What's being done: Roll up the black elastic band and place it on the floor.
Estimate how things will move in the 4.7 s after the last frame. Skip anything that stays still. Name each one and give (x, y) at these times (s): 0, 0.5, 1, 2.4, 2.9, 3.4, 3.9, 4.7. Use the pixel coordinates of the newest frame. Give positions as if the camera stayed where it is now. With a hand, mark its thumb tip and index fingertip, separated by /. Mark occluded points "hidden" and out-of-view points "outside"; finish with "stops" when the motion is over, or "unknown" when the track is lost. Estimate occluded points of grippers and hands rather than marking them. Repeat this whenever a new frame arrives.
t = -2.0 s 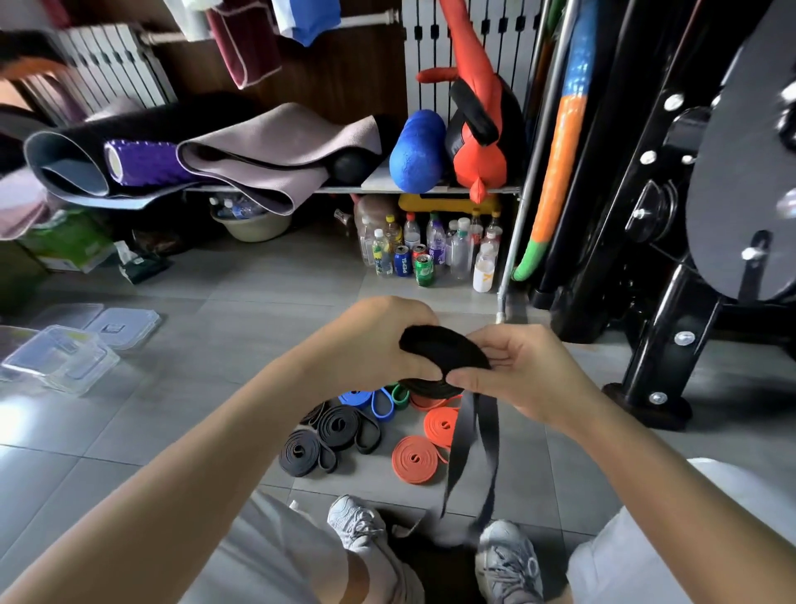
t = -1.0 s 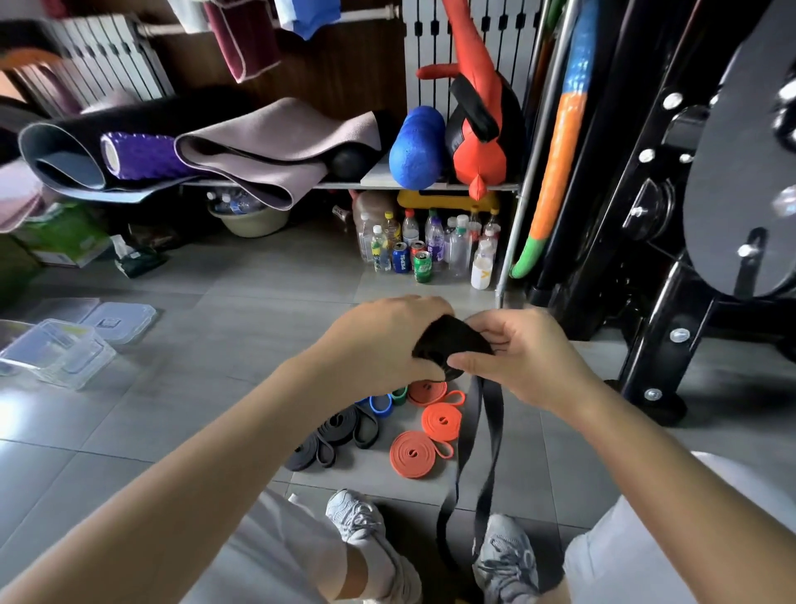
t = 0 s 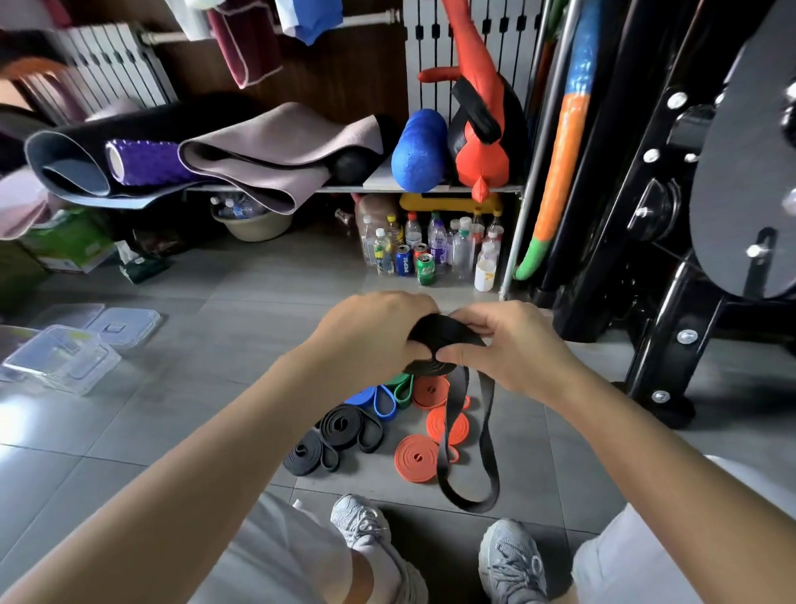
black elastic band: (440, 344) (436, 326) (439, 354) (375, 288) (277, 293) (275, 309) (263, 306) (349, 364)
left hand: (430, 343)/(442, 307) (414, 333)/(422, 299) (431, 354)/(440, 324) (375, 288)/(383, 273) (279, 286)/(278, 273) (276, 301)/(278, 287) (265, 299)/(262, 290) (356, 360)/(354, 347)
right hand: (435, 355)/(431, 335) (452, 358)/(456, 323) (440, 371)/(434, 347) (472, 433)/(471, 429) (502, 426)/(491, 422) (499, 438)/(493, 432) (519, 419)/(512, 419) (399, 404)/(401, 380)

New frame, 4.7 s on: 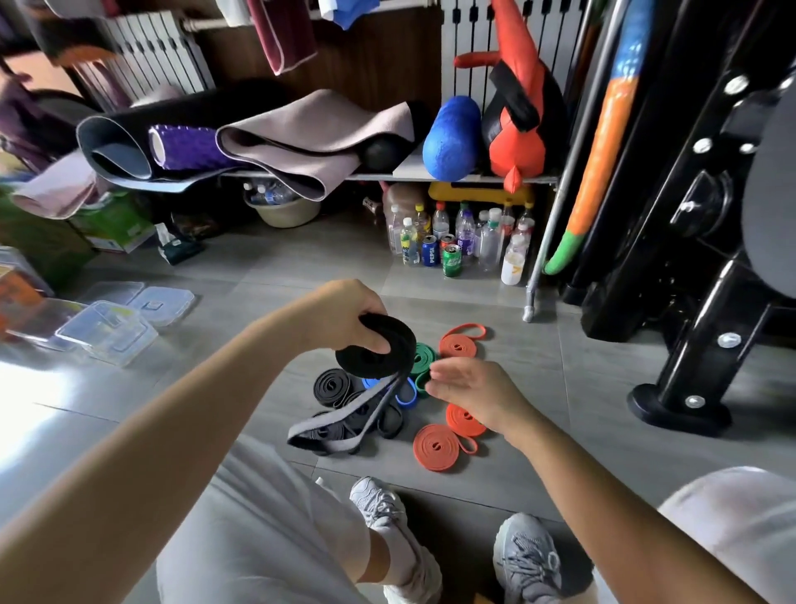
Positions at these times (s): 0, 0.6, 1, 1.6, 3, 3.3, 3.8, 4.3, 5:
black elastic band: (377, 347) (395, 354) (429, 324) (447, 371) (439, 348) (444, 369) (443, 333) (453, 364) (425, 318)
left hand: (384, 344)/(382, 331) (399, 356)/(401, 339) (411, 320)/(421, 303) (431, 372)/(453, 325) (431, 356)/(417, 303) (436, 363)/(455, 322) (426, 334)/(414, 283) (439, 362)/(471, 307) (414, 324)/(394, 279)
right hand: (424, 390)/(426, 367) (413, 361)/(406, 336) (456, 353)/(456, 318) (437, 374)/(442, 348) (459, 360)/(463, 334) (446, 371)/(443, 344) (477, 358)/(480, 321) (467, 362)/(466, 329) (474, 335)/(476, 295)

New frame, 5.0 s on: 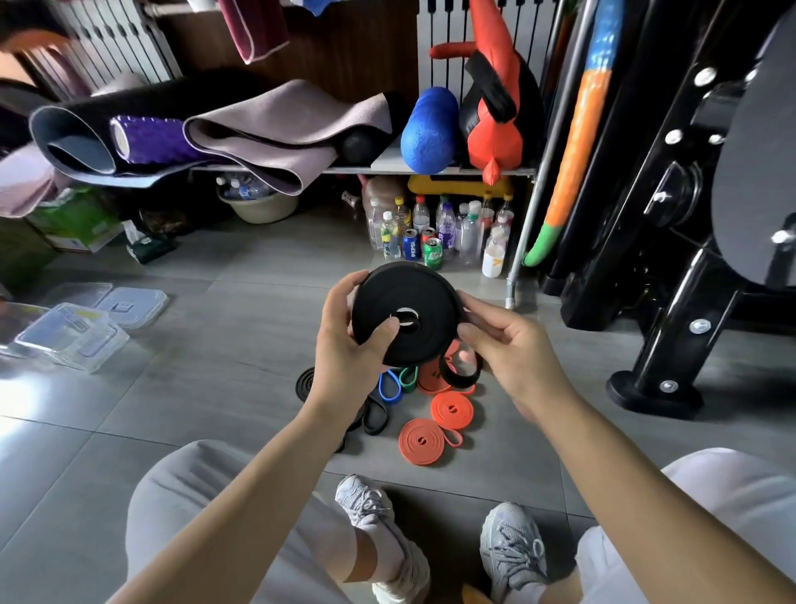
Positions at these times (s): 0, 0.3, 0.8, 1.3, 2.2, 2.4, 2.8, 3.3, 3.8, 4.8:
black elastic band: (405, 314) (420, 323) (417, 328) (415, 338) (386, 376) (343, 374) (246, 336) (264, 347) (340, 407) (345, 405)
left hand: (394, 321)/(372, 275) (411, 333)/(382, 296) (381, 314)/(398, 315) (379, 331)/(390, 333) (378, 355)/(383, 329) (334, 355)/(336, 332) (239, 311)/(239, 308) (246, 345)/(242, 334) (309, 412)/(308, 413) (294, 421)/(289, 412)
right hand: (455, 330)/(456, 289) (460, 321)/(463, 290) (462, 323)/(469, 316) (450, 337)/(457, 313) (412, 355)/(426, 338) (353, 373)/(371, 333) (255, 325)/(267, 285) (271, 349)/(295, 333) (345, 406)/(363, 396) (351, 404)/(365, 391)

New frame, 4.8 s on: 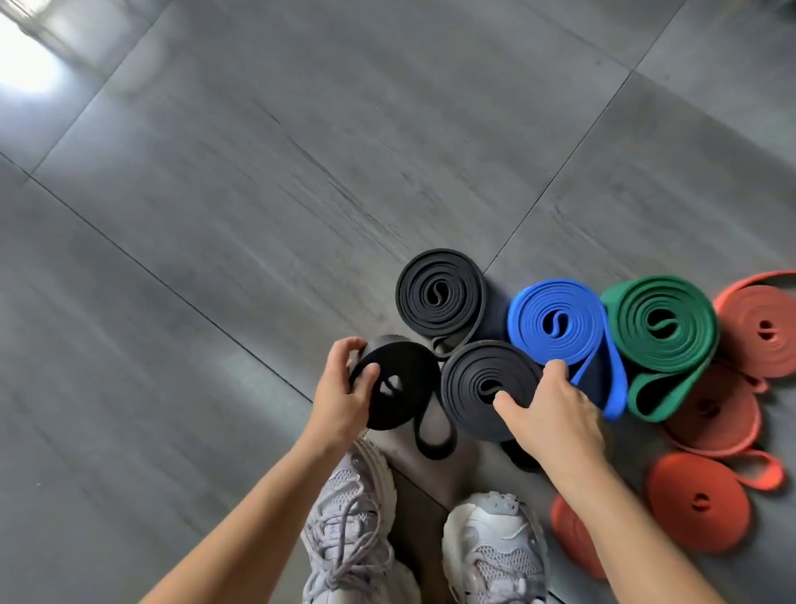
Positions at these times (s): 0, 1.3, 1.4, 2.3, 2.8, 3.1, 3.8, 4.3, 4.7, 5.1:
black elastic band: (490, 390) (528, 404) (531, 403) hidden hidden hidden (486, 399) (458, 406) (459, 409) (439, 391)
black elastic band: (394, 385) (488, 412) (490, 410) (497, 394) (487, 385) (482, 385) (483, 426) (449, 439) (450, 441) (435, 432)
black elastic band: hidden hidden hidden hidden hidden hidden (479, 372) (454, 382) (455, 383) (433, 371)
left hand: (376, 363)/(373, 344) (507, 377)/(504, 355) (507, 378)/(502, 352) (509, 361)/(508, 328) (491, 401)/(444, 345) (496, 379)/(456, 379) (486, 448)/(456, 365) (444, 452)/(420, 374) (445, 454)/(422, 376) (435, 441)/(410, 375)
right hand: (501, 386)/(547, 383) (542, 371)/(570, 401) (568, 364)/(604, 405) (532, 382)/(534, 382) (517, 378)/(503, 317) (495, 378)/(496, 328) (495, 461)/(487, 359) (436, 273)/(433, 245) (445, 238)/(434, 233) (434, 282)/(453, 254)

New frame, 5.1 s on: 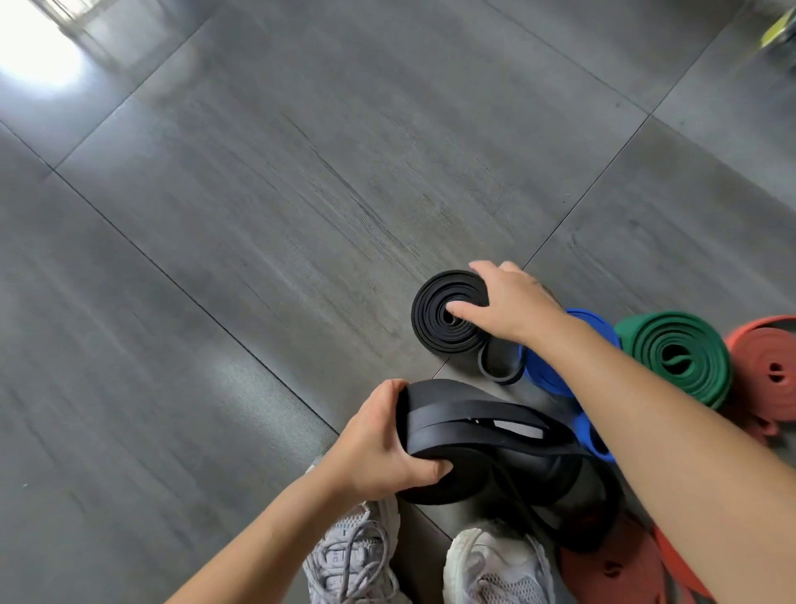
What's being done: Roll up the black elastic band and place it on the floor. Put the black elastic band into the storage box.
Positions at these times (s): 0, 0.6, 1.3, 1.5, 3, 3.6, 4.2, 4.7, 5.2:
black elastic band: (454, 413) (443, 405) hidden hidden (416, 328) hidden hidden hidden hidden
black elastic band: (448, 456) (440, 450) (430, 370) (428, 367) (423, 348) hidden hidden hidden hidden
black elastic band: (448, 392) (435, 386) hidden hidden (411, 310) hidden hidden hidden hidden
black elastic band: (453, 311) (424, 293) (437, 435) (430, 424) (434, 411) (417, 301) (462, 227) hidden hidden
left hand: (450, 466)/(424, 395) (444, 456)/(417, 393) (419, 355)/(418, 385) (414, 345)/(424, 383) (421, 412)/(398, 303) (402, 309)/(370, 276) (414, 43)/(391, 172) unknown
right hand: (451, 303)/(470, 276) (436, 286)/(436, 263) (450, 429)/(459, 367) (444, 414)/(454, 354) (496, 403)/(448, 336) (434, 324)/(431, 279) (529, 238)/(472, 175) unknown

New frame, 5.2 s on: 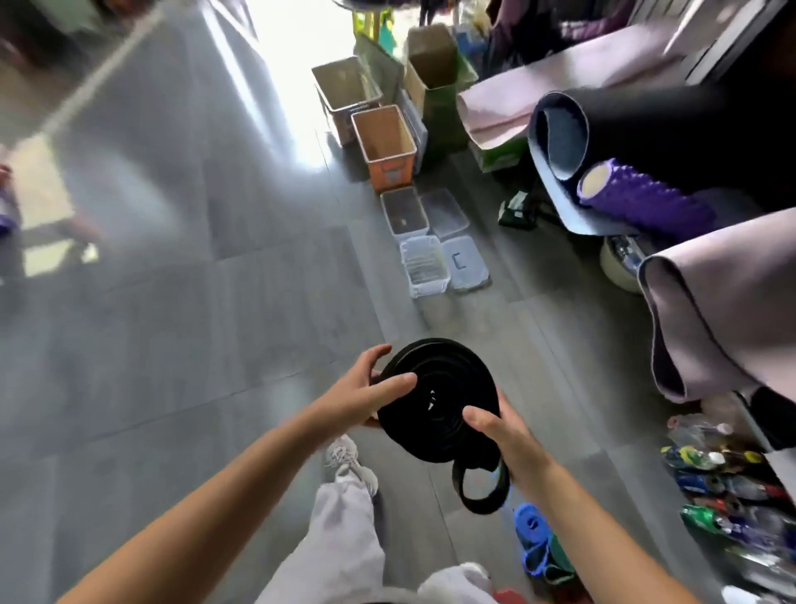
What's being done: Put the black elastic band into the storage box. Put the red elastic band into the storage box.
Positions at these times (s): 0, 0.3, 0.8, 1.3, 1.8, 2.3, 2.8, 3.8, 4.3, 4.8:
black elastic band: (437, 400) (311, 253) (258, 96) (244, 7) (284, 11) (348, 78) (383, 139) (387, 152) stops
left hand: (412, 376)/(397, 343) (289, 230)/(285, 214) (237, 69)/(243, 82) outside/(240, 10) (285, 12)/(292, 21) (350, 71)/(352, 80) (386, 129)/(385, 138) (357, 74)/(362, 77) (314, 49)/(336, 60) (289, 111)/(309, 121)
right hand: (462, 415)/(457, 378) (315, 252)/(330, 238) (259, 83)/(277, 95) outside/(260, 4) outside/(289, 1) (348, 74)/(353, 79) (386, 139)/(390, 144) (351, 109)/(359, 123) (262, 78)/(274, 96) (254, 145)/(269, 169)

